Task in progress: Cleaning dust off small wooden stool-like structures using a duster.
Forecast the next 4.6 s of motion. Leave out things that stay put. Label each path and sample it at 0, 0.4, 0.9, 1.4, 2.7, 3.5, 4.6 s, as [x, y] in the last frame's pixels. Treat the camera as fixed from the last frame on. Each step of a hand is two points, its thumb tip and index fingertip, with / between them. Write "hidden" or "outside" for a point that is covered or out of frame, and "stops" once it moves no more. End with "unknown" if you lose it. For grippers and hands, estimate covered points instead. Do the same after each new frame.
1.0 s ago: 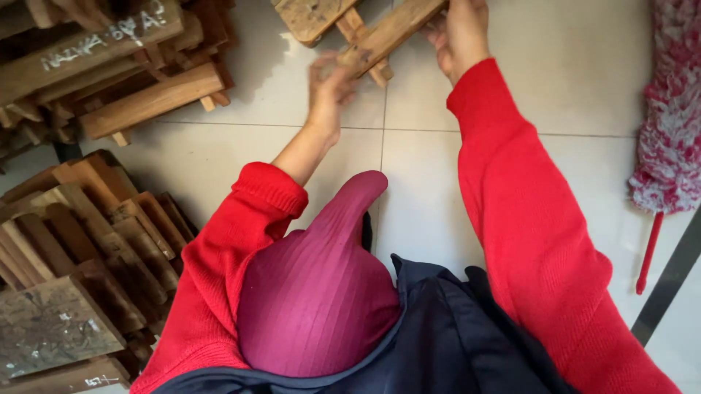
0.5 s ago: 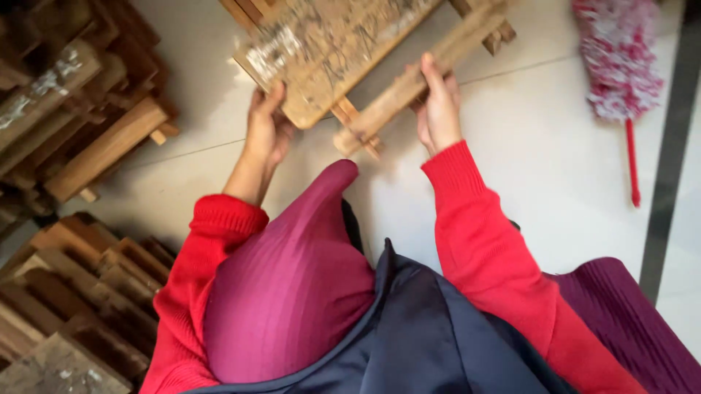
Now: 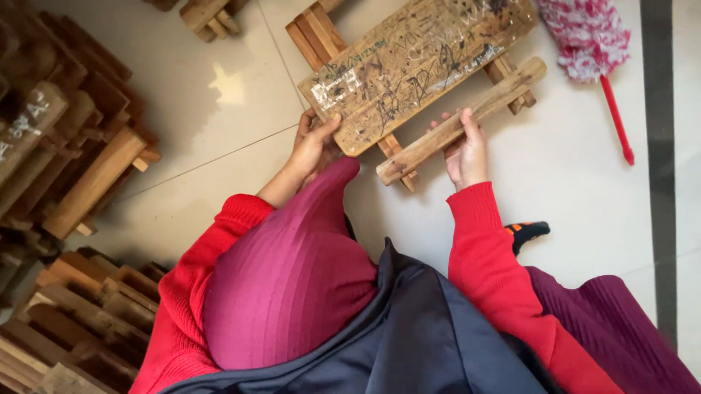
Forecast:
small wooden folding stool with scribbled top: [422, 74] [428, 77] [430, 80] [423, 80] [428, 92] [449, 108] [439, 111]
pink and white duster with red handle: [588, 38] [588, 38] [588, 38] [573, 74] [587, 96] [470, 99] [549, 98]
left hand: [335, 117]/[324, 105] [352, 118]/[336, 114] [348, 129]/[332, 130] [334, 125]/[327, 122] [341, 126]/[338, 120] unknown
right hand: [469, 111]/[459, 112] [481, 103]/[468, 107] [475, 96]/[474, 116] [572, 93]/[614, 63] [604, 153]/[616, 135] [528, 183]/[533, 166] [579, 154]/[588, 137]

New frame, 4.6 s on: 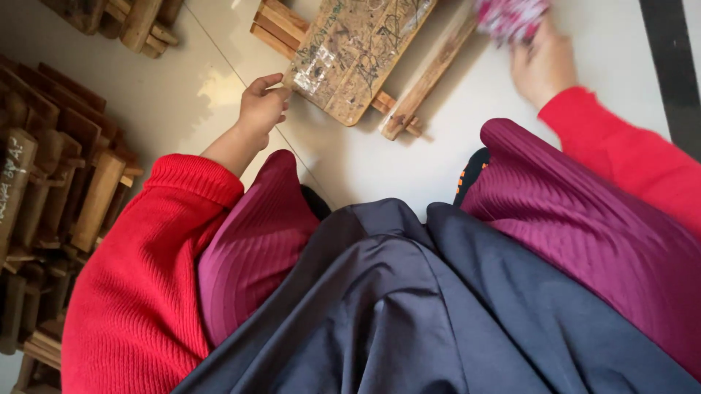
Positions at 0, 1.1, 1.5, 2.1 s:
pink and white duster with red handle: [513, 17] [519, 12] [396, 45] [456, 23]
left hand: [288, 89]/[282, 77] [291, 89]/[285, 78] [288, 87]/[285, 76] [294, 102]/[289, 56]
right hand: [519, 49]/[523, 27] [516, 37]/[524, 22] [493, 88]/[492, 67] [517, 75]/[521, 62]

